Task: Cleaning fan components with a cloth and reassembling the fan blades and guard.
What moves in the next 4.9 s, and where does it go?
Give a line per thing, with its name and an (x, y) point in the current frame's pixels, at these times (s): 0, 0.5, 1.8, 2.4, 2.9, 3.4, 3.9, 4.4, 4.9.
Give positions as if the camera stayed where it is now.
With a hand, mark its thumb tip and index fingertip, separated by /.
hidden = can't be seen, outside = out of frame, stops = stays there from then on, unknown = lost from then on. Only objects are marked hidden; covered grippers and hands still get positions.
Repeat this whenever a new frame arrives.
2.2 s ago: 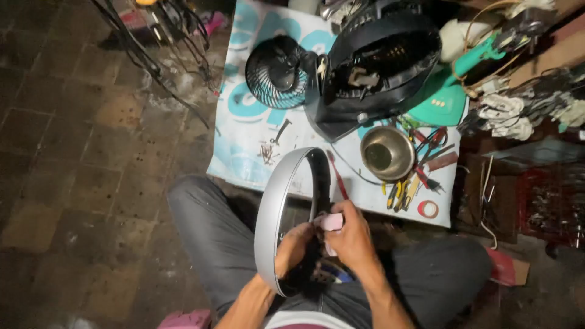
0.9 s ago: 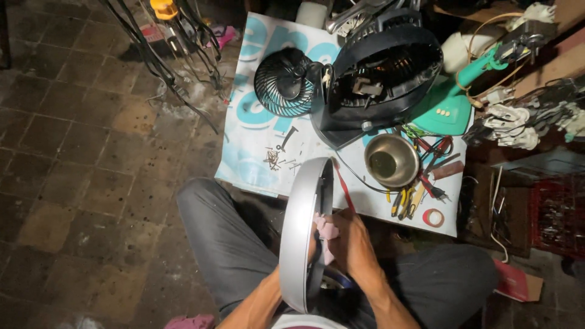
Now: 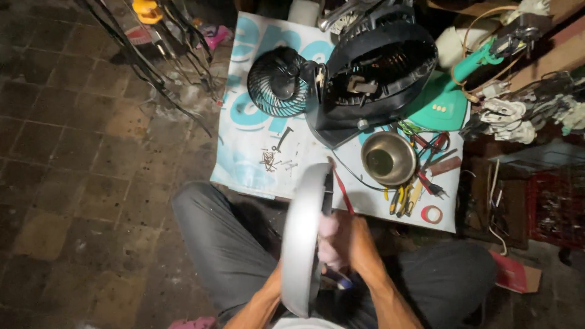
silver fan guard ring: (305, 239) (305, 215) (298, 229) (290, 216) (306, 224) (293, 218) (347, 232) (335, 213) (309, 223)
pink cloth: (328, 238) (336, 222) (323, 229) (349, 243) (346, 201) (358, 217) (371, 214) (446, 214) (328, 214)
left hand: (310, 249)/(309, 245) (313, 235)/(317, 228) (317, 224)/(326, 223) (318, 221)/(326, 241) (332, 242)/(339, 254) (314, 229)/(321, 233) (296, 205)/(298, 208) (253, 201)/(284, 209) (305, 266)/(330, 239)
right hand: (326, 229)/(333, 233) (332, 225)/(327, 212) (331, 242)/(332, 236) (350, 251)/(340, 234) (357, 214)/(352, 203) (361, 205)/(365, 196) (381, 191)/(380, 175) (500, 209)/(477, 194) (339, 185)/(336, 158)

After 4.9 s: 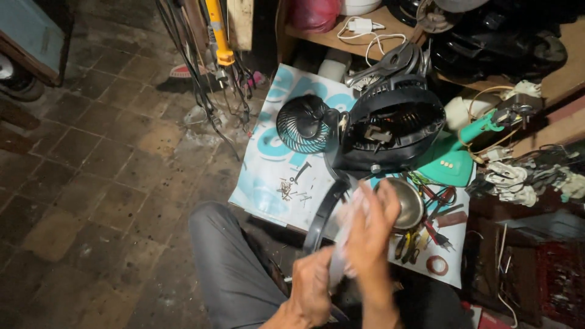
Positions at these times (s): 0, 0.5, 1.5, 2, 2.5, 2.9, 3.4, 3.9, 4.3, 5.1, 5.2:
silver fan guard ring: (331, 233) (322, 208) (334, 198) (343, 213) (310, 193) (280, 190) (293, 184) stops
pink cloth: (346, 233) (318, 249) (325, 264) (366, 263) (342, 278) (402, 278) (405, 270) (432, 241) (428, 225) stops
red toothbrush: (355, 217) (355, 217) (355, 217) (355, 217) (355, 217) (355, 217) (355, 217) (355, 217) (355, 217) (356, 200) (346, 194)
small black plastic link arm: (301, 171) (301, 171) (301, 171) (301, 171) (301, 171) (301, 171) (301, 171) (301, 171) (308, 171) (322, 198) (331, 207)
left hand: (325, 268)/(347, 252) (282, 248)/(318, 218) (270, 229)/(301, 237) (320, 230)/(319, 227) (290, 238)/(299, 237) (268, 222)/(283, 231) (287, 208)/(295, 227) (290, 180)/(287, 180) (292, 178)/(292, 181) (316, 210)/(315, 212) (323, 218)/(321, 219)
right hand: (359, 208)/(359, 184) (318, 256)/(334, 219) (346, 234)/(327, 227) (382, 233)/(367, 234) (338, 251)/(329, 257) (408, 256)/(402, 254) (416, 249)/(410, 249) (444, 221)/(454, 232) (419, 236)/(431, 235) (338, 215)/(341, 209) (324, 210)/(328, 207)

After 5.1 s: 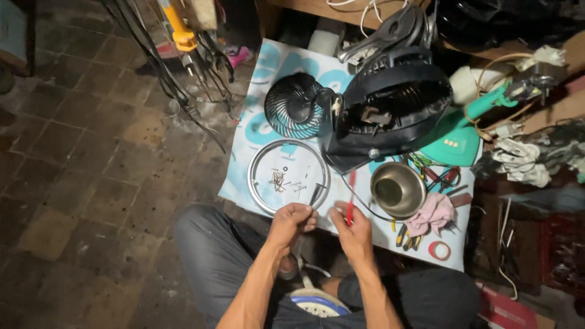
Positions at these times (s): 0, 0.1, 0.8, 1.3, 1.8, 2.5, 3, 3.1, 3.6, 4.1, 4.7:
red toothbrush: (351, 197) (340, 192) (357, 197) (317, 228) (324, 223) (305, 201) (308, 195) (317, 189) (326, 190) (348, 212) (353, 218)
small black plastic link arm: (315, 195) (325, 204) (320, 197) (324, 195) (324, 195) (290, 194) (287, 189) (288, 183) (287, 179) (295, 164) (294, 163)
left hand: (309, 208)/(309, 210) (316, 217)/(315, 217) (302, 209)/(306, 211) (311, 211)/(311, 206) (306, 209)/(312, 209) (284, 196)/(286, 198) (279, 190)/(283, 194) (275, 191)/(282, 194) (277, 185)/(280, 187) (278, 173)/(282, 171) (306, 184)/(303, 184)
right hand: (332, 213)/(336, 205) (317, 209)/(322, 204) (365, 199)/(353, 204) (325, 242)/(325, 235) (331, 238)/(332, 235) (309, 214)/(306, 208) (312, 206)/(309, 202) (320, 202)/(318, 197) (329, 205)/(327, 198) (353, 231)/(353, 221) (355, 235)/(356, 223)

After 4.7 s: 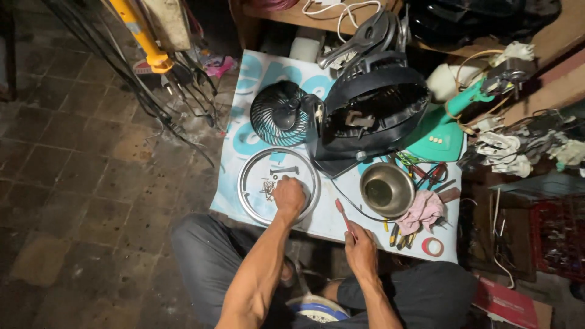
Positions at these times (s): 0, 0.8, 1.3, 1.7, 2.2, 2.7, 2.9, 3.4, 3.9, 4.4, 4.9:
red toothbrush: (346, 218) (347, 208) (338, 214) (329, 219) (315, 228) (347, 208) (351, 206) (328, 229) (369, 218) (396, 207) (397, 209)
black three-blade fan propeller: (290, 108) (290, 108) (289, 140) (289, 168) (288, 209) (272, 217) (281, 205) (307, 212) (300, 208) (349, 199) (367, 187)
left hand: (297, 188)/(295, 188) (162, 294)/(125, 296) unknown
right hand: (348, 236)/(349, 223) (351, 226)/(353, 215) (293, 125)/(291, 130) (279, 130)/(278, 132) (319, 240)/(316, 238) (349, 222)/(354, 218) (357, 222)/(352, 220) (337, 245)/(331, 240) (369, 234)/(370, 227) (401, 215)/(404, 218) (397, 228)/(395, 216)

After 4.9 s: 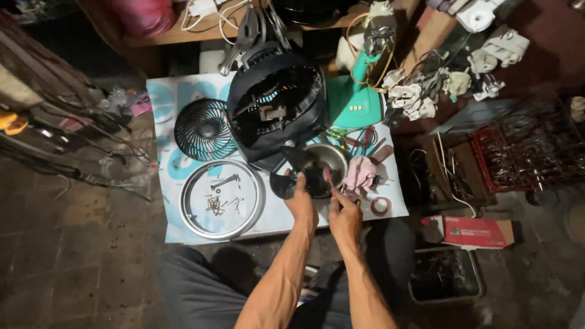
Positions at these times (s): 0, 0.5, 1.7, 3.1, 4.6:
red toothbrush: (331, 185) (318, 196) (333, 183) stops
black three-blade fan propeller: (298, 174) (301, 171) (307, 189) (300, 187) (314, 199)
left hand: (302, 171)/(288, 169) (305, 168)/(288, 163) (308, 184)/(308, 187) (309, 182)/(304, 181) (314, 200)/(309, 192)
right hand: (335, 201)/(332, 191) (323, 204)/(320, 195) (344, 195)/(340, 190) (338, 195)/(333, 193) (345, 193)/(346, 191)

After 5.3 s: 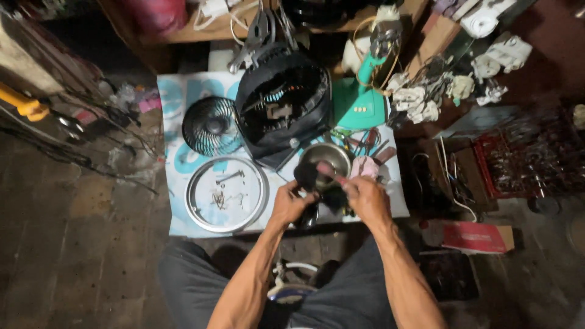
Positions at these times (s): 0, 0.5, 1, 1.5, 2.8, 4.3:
red toothbrush: (335, 175) (323, 198) (328, 210) (345, 190) (356, 167) (328, 217)
black three-blade fan propeller: (316, 190) (306, 182) (298, 171) (299, 176) (312, 188) (310, 193)
left hand: (318, 196)/(311, 189) (308, 181)/(298, 180) (300, 175)/(296, 178) (299, 174)/(291, 176) (314, 200)/(303, 178) (310, 202)/(308, 183)
right hand: (346, 187)/(347, 187) (334, 205)/(332, 202) (332, 218)/(332, 216) (353, 204)/(354, 201) (346, 186)/(349, 184) (344, 224)/(347, 223)

